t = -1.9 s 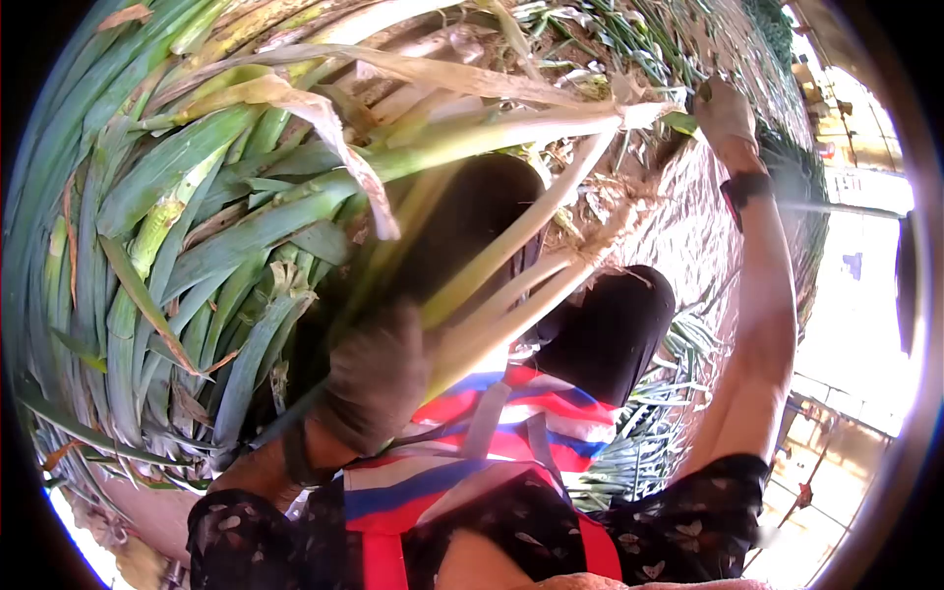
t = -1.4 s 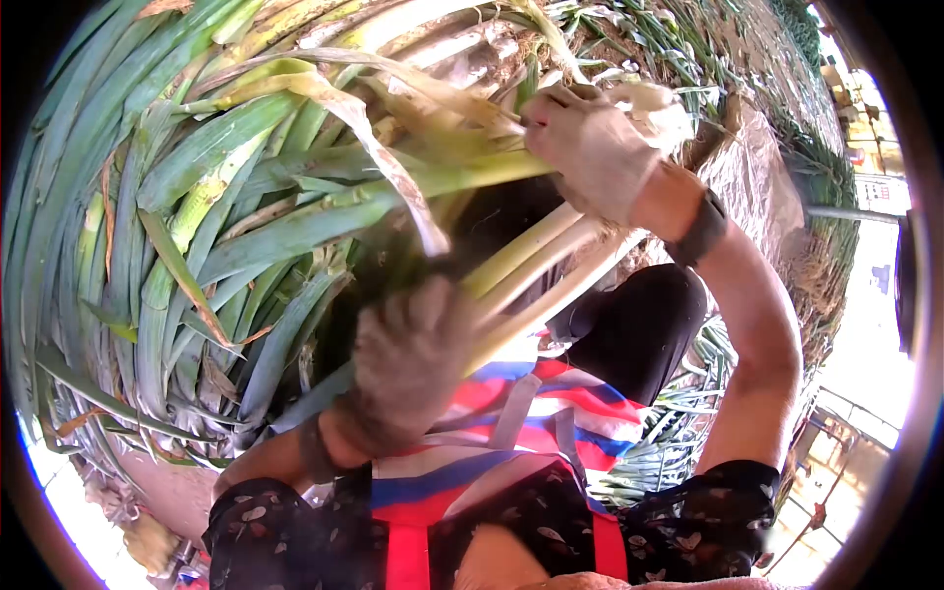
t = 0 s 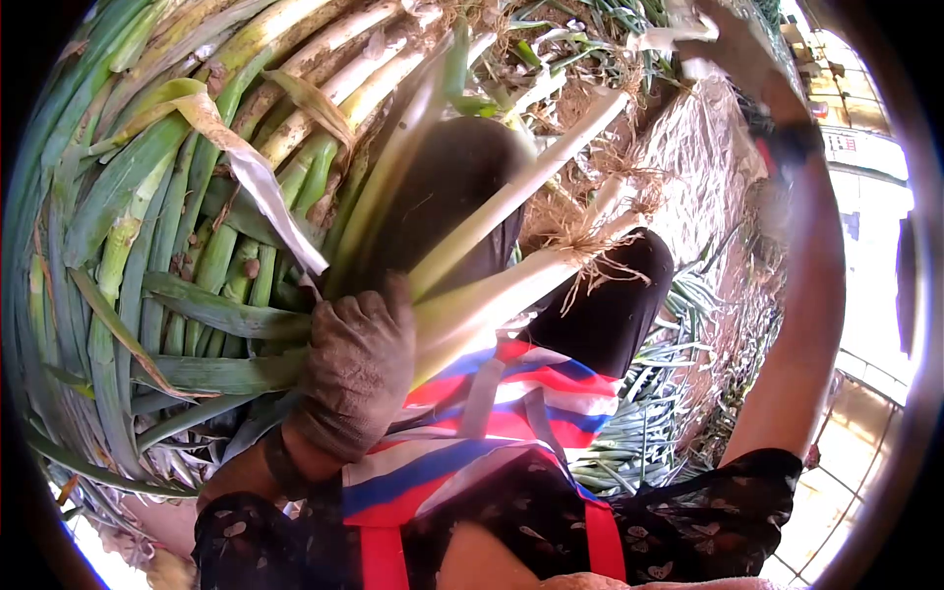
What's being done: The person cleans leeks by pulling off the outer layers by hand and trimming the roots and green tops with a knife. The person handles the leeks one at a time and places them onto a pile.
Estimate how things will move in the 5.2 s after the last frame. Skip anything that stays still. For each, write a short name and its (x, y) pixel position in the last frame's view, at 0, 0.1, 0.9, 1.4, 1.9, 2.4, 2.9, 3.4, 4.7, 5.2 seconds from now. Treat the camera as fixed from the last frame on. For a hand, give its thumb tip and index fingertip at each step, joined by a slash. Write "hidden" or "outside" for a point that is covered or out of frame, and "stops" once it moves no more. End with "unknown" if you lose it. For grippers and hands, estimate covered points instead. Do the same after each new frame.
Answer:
bunch of several peeled leeks: (440, 313) (436, 312) (429, 339) (432, 320) (455, 319) (445, 312) (439, 310) (686, 423) outside hidden
left hand: (382, 326)/(383, 281) (378, 327)/(380, 280) (405, 329)/(402, 309) (409, 362)/(398, 293) (448, 385)/(406, 285) (439, 378)/(386, 273) (440, 385)/(393, 285) (323, 239)/(351, 240) (397, 229)/(361, 179) (404, 233)/(373, 202)
right hand: (627, 17)/outside (626, 64)/(624, 9) (492, 317)/(488, 302) (607, 159)/(599, 130) (638, 233)/(616, 214) (612, 268)/(617, 232) (512, 254)/(490, 215) (789, 521)/(797, 520) (560, 562)/(565, 569) (551, 366)/(546, 335)

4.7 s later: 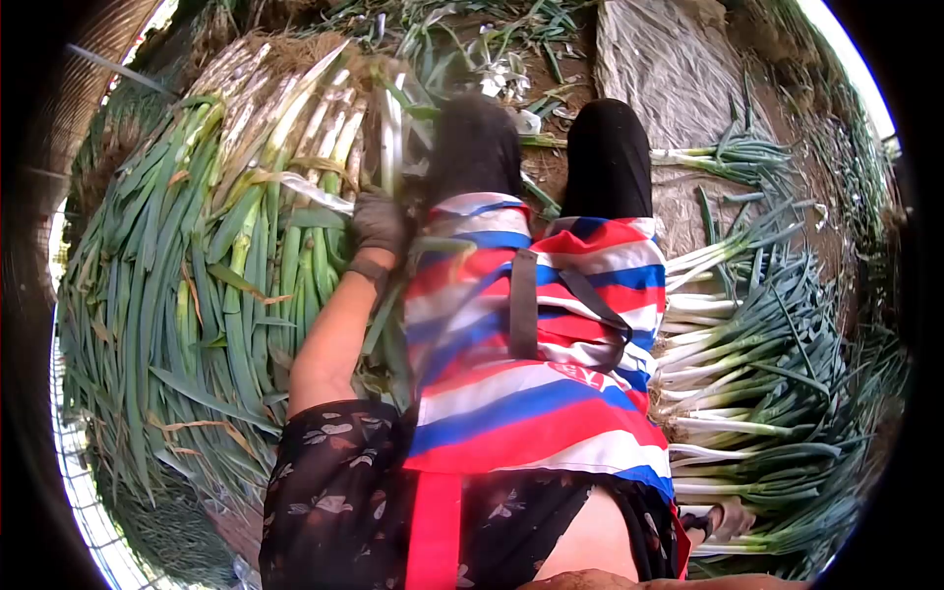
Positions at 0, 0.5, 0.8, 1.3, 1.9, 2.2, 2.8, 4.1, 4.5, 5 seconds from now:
small bunch of leeks: (391, 184) (393, 185) (392, 184) (421, 150) (285, 82) (375, 175) (358, 215) (746, 537) hidden hidden
left hand: (407, 210)/(365, 190) (409, 208)/(379, 198) (400, 208)/(385, 185) (421, 192)/(400, 166) (309, 96)/(316, 93) (370, 243)/(374, 218) (357, 239)/(386, 230) (401, 91)/(410, 99) (504, 200)/(516, 185) (548, 223)/(547, 216)
right hand: (744, 504)/(752, 513) (451, 182)/(453, 175) (380, 177)/(389, 179) (403, 114)/(418, 123) (394, 3)/(396, 11) outside/(441, 3) (481, 55)/(490, 35) (757, 531)/(757, 540) (653, 186)/(656, 163) (516, 123)/(522, 123)

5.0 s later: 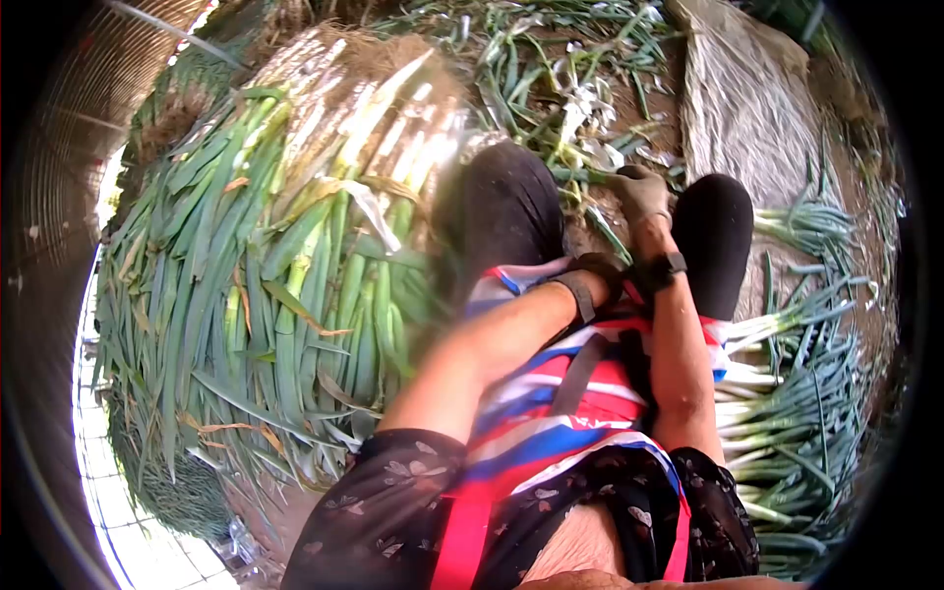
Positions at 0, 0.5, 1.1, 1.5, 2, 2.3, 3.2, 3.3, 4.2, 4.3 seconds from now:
slender metal trimming tool with hose: hidden (572, 201) (420, 270) (376, 246) (364, 258) (370, 258) (373, 288) (375, 286) (373, 285) (372, 294)
slender leek: hidden hidden hidden hidden hidden hidden hidden hidden (319, 168) (318, 196)
left hand: (622, 290)/(621, 280) (550, 256)/(554, 224) (352, 290)/(334, 271) (280, 204)/(269, 193) (247, 155)/(228, 151) (247, 169)/(225, 160) (305, 237)/(297, 228) (272, 243)/(258, 227) (318, 200)/(300, 185) (335, 219)/(308, 208)
right hand: (608, 178)/(613, 177) (595, 157)/(579, 148) (402, 334)/(414, 320) (363, 312)/(374, 297) (363, 329)/(372, 307) (371, 331)/(385, 310) (376, 361)/(392, 340) (376, 357)/(392, 338) (380, 345)/(390, 326) (385, 353)/(393, 332)

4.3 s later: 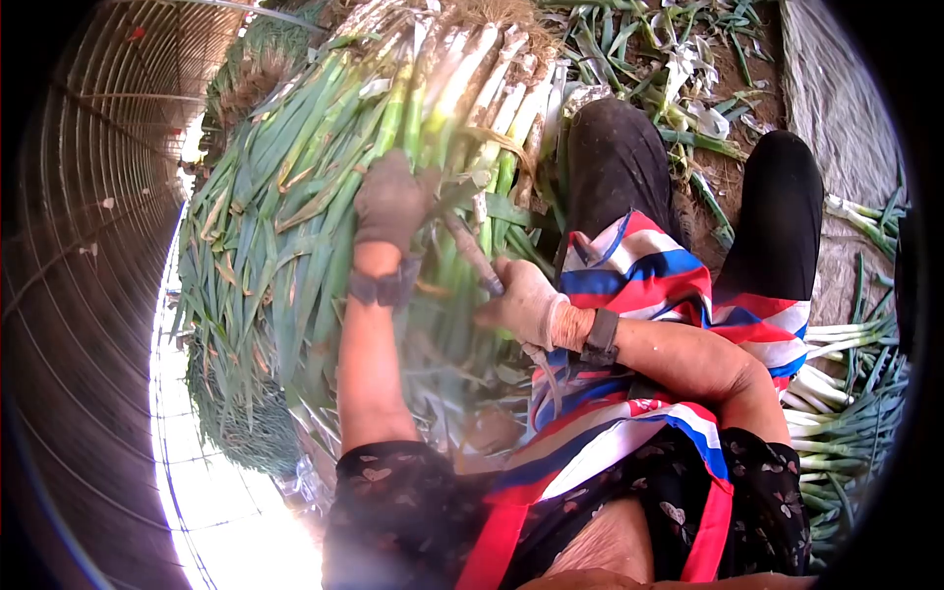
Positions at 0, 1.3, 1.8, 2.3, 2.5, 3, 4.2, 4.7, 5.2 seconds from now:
slender metal trimming tool with hose: (472, 251) (480, 208) (477, 197) (454, 160) (470, 173) (523, 147) (519, 192) (420, 221) (415, 202)
slender leek: (413, 147) (439, 196) (452, 241) (458, 258) (455, 256) (482, 241) (552, 196) stops
left hand: (433, 171)/(402, 159) (442, 255)/(436, 233) (452, 327)/(466, 309) (469, 332)/(479, 317) (462, 344)/(484, 317) (480, 325)/(486, 294) (457, 270)/(449, 251) (387, 179)/(372, 170) (376, 161)/(383, 158)
right hand: (481, 314)/(492, 293) (485, 276)/(497, 259) (470, 260)/(485, 243) (457, 219)/(465, 201) (463, 234)/(476, 221) (501, 224)/(512, 204) (495, 246)/(507, 240) (426, 281)/(442, 263) (411, 264)/(420, 252)

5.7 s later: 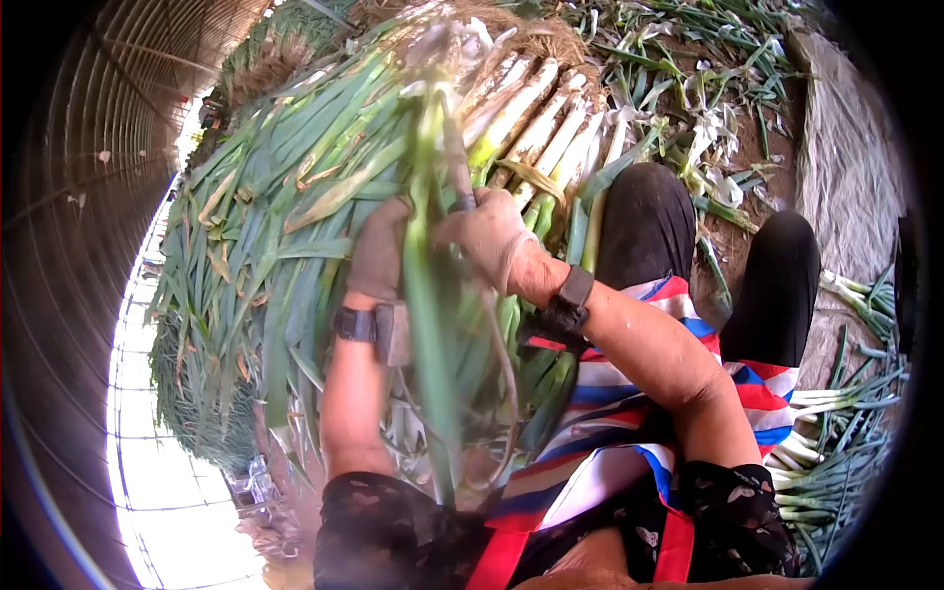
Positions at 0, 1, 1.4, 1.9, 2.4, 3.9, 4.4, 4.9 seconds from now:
slender metal trimming tool with hose: (457, 162) (479, 126) (478, 126) (500, 109) (481, 141) (504, 116) (582, 124) (563, 160)
long leek: (422, 184) (442, 198) (442, 187) (459, 124) (433, 121) (444, 236) (525, 226) (559, 283)
left hand: (413, 198)/(438, 189) (446, 259)/(433, 232) (448, 267)/(429, 235) (463, 133)/(465, 120) (433, 92)/(457, 89) (443, 295)/(454, 275) (524, 277)/(524, 246) (550, 357)/(551, 344)
right hand: (438, 230)/(453, 226) (475, 205)/(455, 192) (462, 181)/(469, 186) (488, 190)/(473, 166) (460, 204)/(474, 197) (483, 189)/(483, 179) (544, 160)/(542, 165) (523, 207)/(537, 210)

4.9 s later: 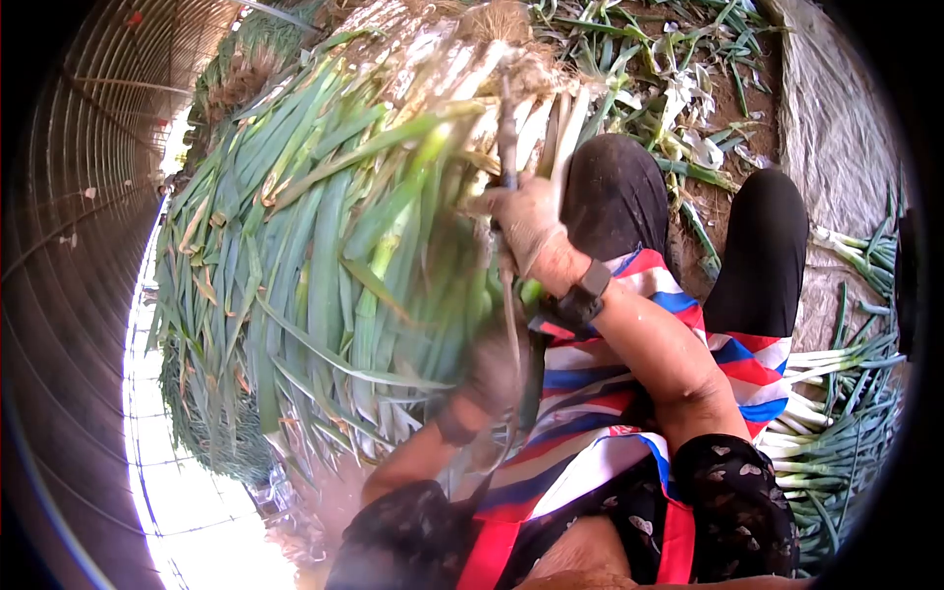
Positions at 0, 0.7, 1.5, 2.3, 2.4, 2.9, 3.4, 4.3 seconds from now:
slender metal trimming tool with hose: (507, 145) (441, 300) (465, 271) (455, 332) (445, 339) (441, 289) (475, 148) (483, 109)
thick leek: (410, 184) (397, 225) (430, 205) (405, 234) (387, 230) (392, 230) (421, 243) (409, 250)
left hand: (528, 341)/(529, 328) (389, 216)/(374, 202) (351, 3)/outside (409, 255)/(394, 235) (392, 248)/(393, 230) (405, 262)/(410, 235) (435, 284)/(398, 241) (413, 287)/(385, 254)
right hand: (472, 198)/(487, 199) (435, 369)/(452, 348) (445, 328)/(468, 308) (443, 406)/(464, 377) (439, 415)/(456, 386) (424, 360)/(443, 342) (434, 199)/(448, 207) (446, 147)/(451, 164)

